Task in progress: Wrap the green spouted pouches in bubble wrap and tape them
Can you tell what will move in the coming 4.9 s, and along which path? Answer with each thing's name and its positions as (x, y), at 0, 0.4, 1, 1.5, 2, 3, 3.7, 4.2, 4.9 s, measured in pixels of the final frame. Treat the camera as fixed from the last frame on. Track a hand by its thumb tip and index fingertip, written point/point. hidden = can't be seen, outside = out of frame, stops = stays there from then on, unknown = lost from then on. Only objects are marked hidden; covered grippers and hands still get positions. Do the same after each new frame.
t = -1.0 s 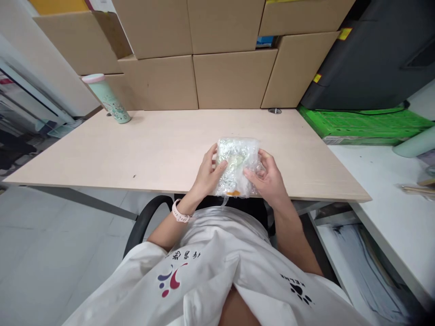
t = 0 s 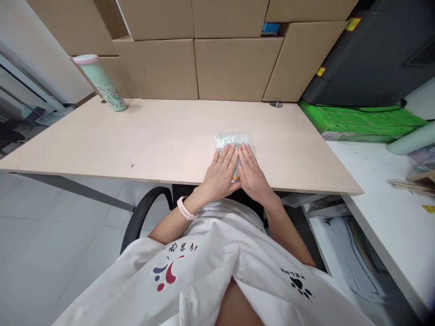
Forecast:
green spouted pouch: (231, 145) (226, 150) (222, 155) (232, 153) (209, 149) (225, 150) (202, 149) stops
clear bubble wrap sheet: (233, 149) (229, 154) (231, 145) (259, 138) (273, 134) (269, 150) (269, 150) (269, 150) (265, 154)
left hand: (244, 180)/(240, 150) (228, 170)/(200, 142) (212, 165)/(192, 146) (220, 164)/(209, 142) (190, 153)/(165, 138) (220, 166)/(224, 156) (196, 162)/(192, 164) (189, 166)/(184, 167) (176, 164)/(174, 152)
right hand: (239, 166)/(236, 146) (245, 165)/(250, 143) (234, 165)/(227, 159) (286, 149)/(281, 152) (321, 151)/(312, 157) (240, 165)/(240, 167) (241, 166)/(241, 168) (241, 166)/(242, 169) (192, 173)/(187, 165)

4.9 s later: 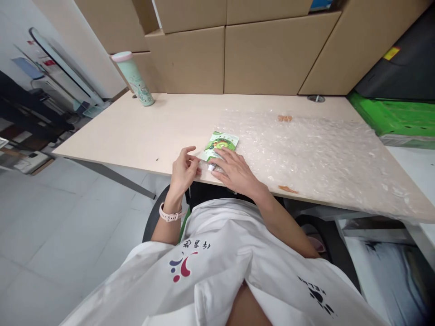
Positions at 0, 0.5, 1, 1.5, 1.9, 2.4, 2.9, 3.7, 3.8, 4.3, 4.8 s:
green spouted pouch: (222, 147) (221, 146) (253, 146) (255, 150) (254, 154) (234, 160) (271, 160) (266, 155) (268, 155) (267, 149) (268, 151)
clear bubble wrap sheet: (302, 158) (304, 159) (328, 159) (323, 155) (322, 155) (289, 151) (298, 148) (295, 143) (296, 143) (289, 144) (264, 143)
left hand: (198, 161)/(196, 149) (207, 155)/(200, 145) (251, 166)/(256, 164) (261, 173)/(267, 177) (249, 177)/(244, 153) (239, 189)/(243, 174) (289, 195)/(295, 179) (276, 180)/(275, 170) (271, 177)/(264, 155) (266, 175)/(257, 151) (277, 181)/(279, 160)
right hand: (213, 172)/(208, 163) (216, 173)/(213, 163) (251, 176)/(248, 172) (273, 169)/(264, 160) (258, 173)/(256, 163) (242, 193)/(237, 172) (279, 192)/(278, 198) (284, 178)/(282, 164) (281, 179)/(279, 168) (261, 186)/(264, 167) (270, 185)/(270, 191)

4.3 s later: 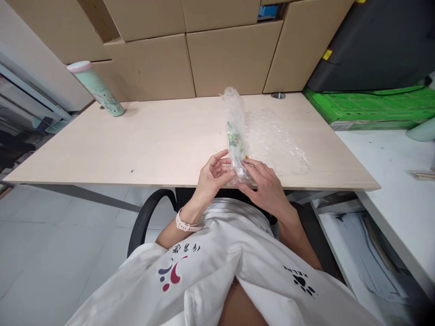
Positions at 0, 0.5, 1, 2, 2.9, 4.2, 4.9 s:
green spouted pouch: (236, 148) (238, 149) (238, 148) (234, 152) (233, 169) (228, 193) (237, 165)
clear bubble wrap sheet: (255, 140) (235, 142) (235, 141) (233, 141) (241, 158) (220, 155) (238, 168)
left hand: (237, 172)/(228, 151) (249, 176)/(247, 157) (250, 170)/(249, 162) (239, 182)/(241, 178) (225, 191)/(233, 180) (215, 164)/(224, 141) (227, 154)/(227, 150)
right hand: (237, 183)/(237, 165) (244, 180)/(246, 187) (249, 175)/(253, 174) (242, 175)/(235, 170) (287, 173)/(280, 176) (242, 207)/(236, 200) (249, 163)/(251, 160)

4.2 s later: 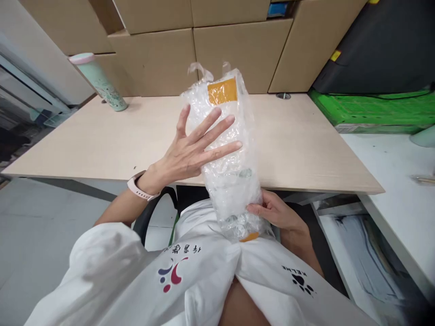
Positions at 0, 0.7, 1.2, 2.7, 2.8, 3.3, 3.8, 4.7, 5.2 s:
green spouted pouch: (233, 193) (242, 165) (239, 155) (224, 142) (225, 141) (229, 143) (231, 150) (197, 147) (202, 149)
clear bubble wrap sheet: (226, 154) (243, 168) (239, 159) (232, 111) (234, 93) (275, 107) (303, 120) (276, 144) (284, 151)
left hand: (221, 163)/(231, 139) (234, 153)/(233, 149) (235, 155)/(226, 132) (212, 154)/(183, 137) (205, 154)/(183, 135) (224, 154)/(228, 150) (235, 169)/(235, 157) (201, 165)/(200, 151) (196, 159)/(193, 146)
right hand: (247, 207)/(240, 200) (255, 163)/(257, 160) (243, 155)/(252, 142) (278, 47)/(259, 60) (301, 26)/(279, 42) outside outside (340, 136)/(347, 118) (258, 167)/(247, 169)

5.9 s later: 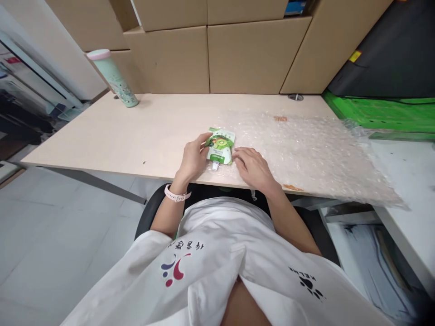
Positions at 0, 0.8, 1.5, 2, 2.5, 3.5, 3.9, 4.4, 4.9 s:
green spouted pouch: (220, 147) (221, 147) (227, 144) (253, 139) (251, 147) (250, 153) (249, 152) (258, 153) (253, 151)
clear bubble wrap sheet: (299, 154) (300, 154) (308, 152) (316, 151) (317, 150) (308, 147) (287, 147) (283, 146) (278, 145)
left hand: (207, 150)/(214, 135) (205, 150)/(201, 142) (224, 144)/(215, 131) (258, 155)/(268, 147) (264, 163)/(270, 164) (248, 161)/(236, 144) (262, 183)/(256, 154) (275, 180)/(272, 168) (250, 165)/(243, 145)
right hand: (237, 160)/(230, 157) (230, 162)/(225, 155) (234, 158)/(228, 156) (259, 174)/(258, 183) (277, 152)/(269, 151) (263, 156)/(255, 155) (248, 164)/(245, 170) (291, 174)/(281, 175) (269, 169)/(260, 165)

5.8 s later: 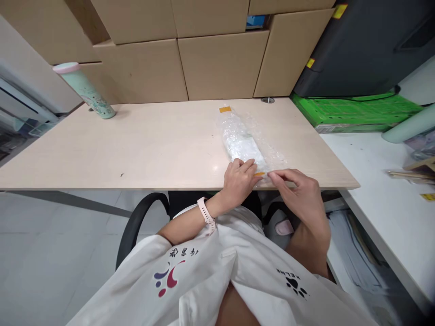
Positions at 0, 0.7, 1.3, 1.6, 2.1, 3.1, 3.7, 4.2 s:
green spouted pouch: (245, 152) (244, 156) (243, 154) (255, 157) (273, 154) (229, 158) (258, 170) (243, 188)
clear bubble wrap sheet: (246, 147) (246, 149) (244, 148) (248, 138) (271, 137) (254, 143) (259, 131) (240, 183)
left hand: (262, 177)/(257, 169) (232, 163)/(230, 160) (238, 167)/(229, 152) (268, 177)/(262, 151) (273, 188)/(286, 170) (226, 169)/(217, 161) (210, 163)/(198, 133) (218, 158)/(227, 130)
right hand: (269, 176)/(264, 178) (256, 169)/(250, 167) (256, 169)/(249, 166) (266, 171)/(258, 168) (291, 180)/(284, 178) (264, 169)/(258, 169) (260, 169)/(255, 164) (249, 189)/(248, 182)

